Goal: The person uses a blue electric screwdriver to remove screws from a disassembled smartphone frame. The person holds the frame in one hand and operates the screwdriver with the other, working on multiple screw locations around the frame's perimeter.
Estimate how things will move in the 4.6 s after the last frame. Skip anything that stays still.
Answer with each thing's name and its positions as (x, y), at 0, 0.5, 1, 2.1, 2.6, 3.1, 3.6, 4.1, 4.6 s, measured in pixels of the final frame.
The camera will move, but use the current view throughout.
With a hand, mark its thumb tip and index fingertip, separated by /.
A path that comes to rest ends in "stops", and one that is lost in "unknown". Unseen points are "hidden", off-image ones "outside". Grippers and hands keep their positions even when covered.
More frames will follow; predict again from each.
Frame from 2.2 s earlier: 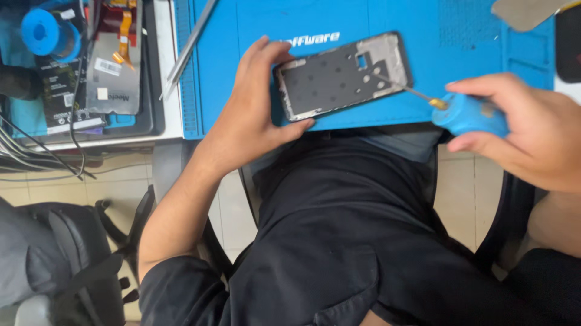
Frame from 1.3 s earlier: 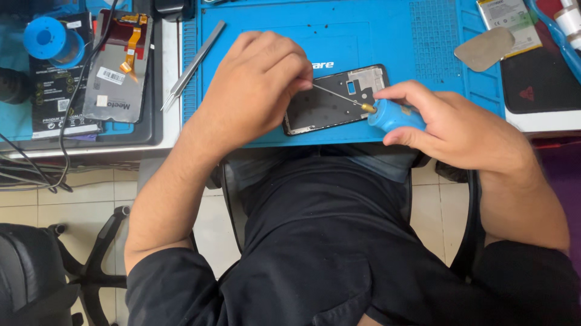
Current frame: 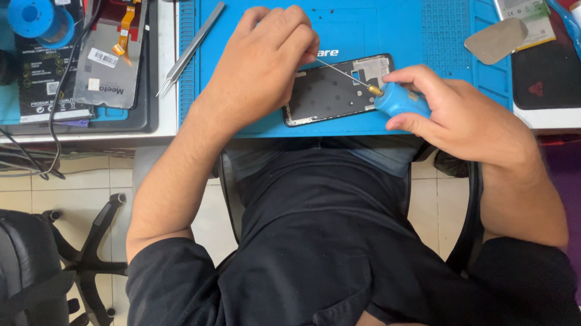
black smartphone frame: (338, 91) (338, 91) (338, 91) (254, 115) (213, 131) (218, 127) (213, 126) (207, 128) (209, 128)
blue electric screwdriver: (405, 103) (437, 103) (436, 95) (370, 151) (349, 193) (351, 193) stops
left hand: (293, 59)/(298, 57) (259, 25)/(255, 17) (257, 38)/(264, 26) (219, 147)/(256, 72) (142, 120)/(216, 102) (142, 125)/(221, 103) (137, 131)/(220, 106) (127, 141)/(214, 110) (132, 144)/(218, 107)
right hand: (389, 124)/(391, 80) (413, 124)/(423, 70) (402, 89)/(401, 57) (364, 147)/(347, 115) (347, 192)/(329, 167) (349, 190)/(331, 169) (355, 191)/(335, 171) (353, 189)/(335, 171) (352, 187)/(334, 169)

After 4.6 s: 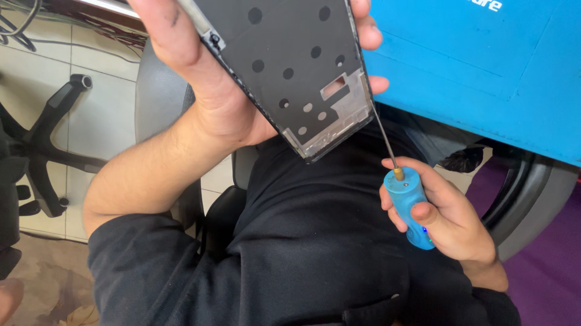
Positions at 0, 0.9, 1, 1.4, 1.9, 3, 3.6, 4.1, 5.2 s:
black smartphone frame: (292, 59) (298, 64) (298, 61) (303, 66) (311, 74) (323, 90) (314, 79) (322, 86) (337, 95)
left hand: (142, 23)/(317, 27) (204, 36)/(347, 15) (204, 32)/(346, 21) (211, 35)/(358, 28) (228, 57)/(374, 33) (250, 81)/(385, 42) (242, 77)/(375, 35) (260, 90)/(378, 41) (291, 110)/(394, 49)

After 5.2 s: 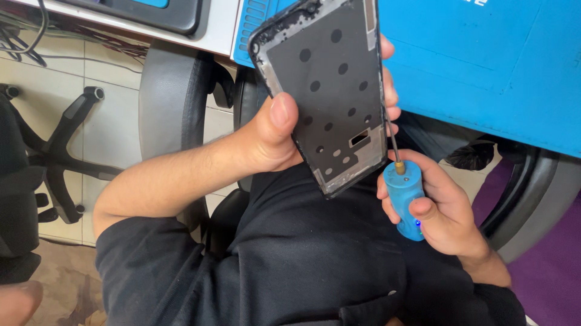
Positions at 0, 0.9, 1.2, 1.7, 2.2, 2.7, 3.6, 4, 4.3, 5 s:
black smartphone frame: (330, 95) (337, 98) (345, 107) (353, 118) (356, 121) (355, 129) (360, 134) (365, 143) (367, 144) (366, 150)
blue electric screwdriver: (407, 198) (408, 199) (408, 198) (411, 199) (412, 199) (410, 198) (410, 197) (412, 196) (412, 195) (421, 192)
left hand: (278, 109)/(381, 49) (322, 124)/(378, 30) (339, 134)/(385, 39) (351, 148)/(396, 58) (354, 155)/(398, 65) (356, 166)/(392, 69) (364, 185)/(392, 66) (368, 199)/(397, 68) (367, 206)/(401, 73) (361, 205)/(399, 82)
right hand: (422, 203)/(391, 155) (421, 207)/(392, 154) (421, 204)/(392, 154) (425, 204)/(396, 154) (428, 205)/(398, 154) (423, 203)/(398, 152) (418, 209)/(398, 152) (420, 210)/(403, 151) (421, 208)/(404, 150) (428, 206)/(414, 147)

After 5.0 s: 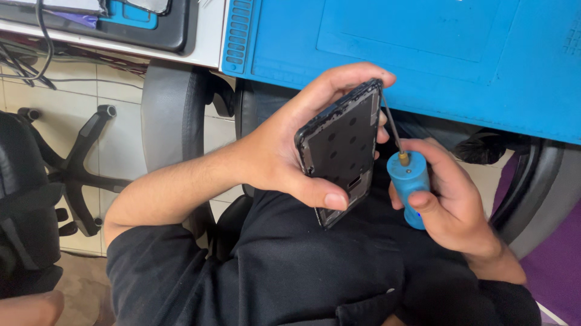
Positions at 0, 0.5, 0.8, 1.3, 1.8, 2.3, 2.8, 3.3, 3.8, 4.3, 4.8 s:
black smartphone frame: (341, 152) (330, 160) (331, 158) (331, 147) (336, 142) (336, 144) (335, 148) (319, 160) (335, 155) (333, 151) (339, 146)
blue electric screwdriver: (411, 187) (416, 188) (419, 190) (412, 189) (406, 187) (410, 186) (422, 182) (462, 178) (444, 178) (450, 196) (431, 192)
left hand: (340, 205)/(368, 85) (319, 187)/(370, 80) (318, 185)/(369, 81) (339, 169)/(371, 87) (351, 152)/(366, 89) (351, 153)/(367, 93) (352, 150)/(371, 96) (318, 94)/(375, 108) (344, 95)/(381, 94) (340, 105)/(374, 89) (344, 114)/(368, 84)
right hand: (416, 201)/(402, 144) (416, 201)/(402, 146) (421, 202)/(403, 147) (416, 201)/(398, 147) (405, 203)/(394, 146) (408, 199)/(400, 145) (415, 197)/(409, 141) (443, 199)/(451, 141) (453, 189)/(425, 140) (450, 202)/(425, 158) (431, 194)/(409, 150)

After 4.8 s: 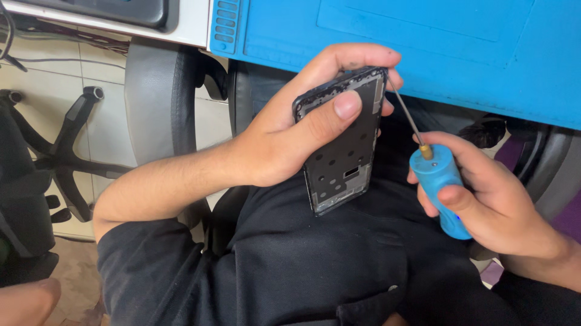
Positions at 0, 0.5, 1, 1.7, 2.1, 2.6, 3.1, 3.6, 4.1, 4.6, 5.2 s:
black smartphone frame: (341, 140) (331, 149) (317, 157) (314, 158) (315, 156) (317, 157) (320, 151) (317, 156) (316, 159) (325, 142) (362, 152)
blue electric screwdriver: (442, 187) (467, 163) (502, 158) (503, 144) (500, 144) (501, 141) (515, 146) (524, 137) (516, 136) (508, 150) (432, 160)
left hand: (348, 105)/(377, 69) (333, 86)/(380, 75) (305, 39)/(395, 97) (308, 29)/(395, 99) (307, 28)/(394, 96) (310, 33)/(396, 93) (314, 33)/(391, 87) (321, 40)/(390, 96) (325, 44)/(394, 100) (305, 50)/(380, 68) (343, 76)/(396, 69)
right hand: (442, 190)/(419, 140) (449, 186)/(450, 124) (473, 189)/(479, 113) (479, 180)/(475, 98) (479, 181)/(473, 99) (480, 179)/(477, 96) (487, 180)/(491, 96) (500, 164)/(504, 86) (492, 171)/(494, 84) (486, 184)/(489, 102) (405, 166)/(414, 97)

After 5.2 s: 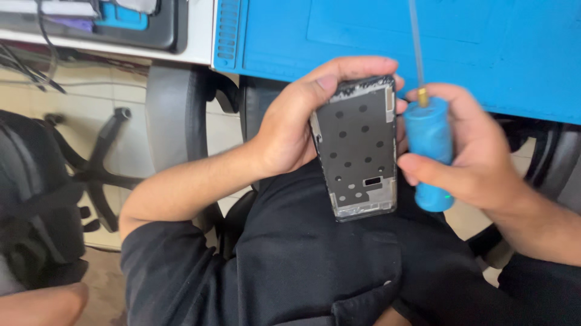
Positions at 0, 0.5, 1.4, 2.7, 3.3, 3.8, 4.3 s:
black smartphone frame: (356, 148) (373, 156) (370, 154) (344, 144) (355, 129) (359, 132) (359, 132)
blue electric screwdriver: (430, 154) (434, 163) (439, 164) (435, 204) (430, 187) (440, 189) (440, 188)
left hand: (333, 77)/(384, 67) (407, 96)/(403, 74) (223, 11)/outside (360, 96)/(369, 84) (359, 82)/(363, 71) (362, 82)/(364, 78) (362, 85)/(369, 74)
right hand: (403, 161)/(409, 93) (404, 172)/(407, 106) (414, 173)/(425, 107) (450, 200)/(406, 156) (427, 193)/(408, 141) (438, 195)/(415, 143) (440, 194)/(412, 141)

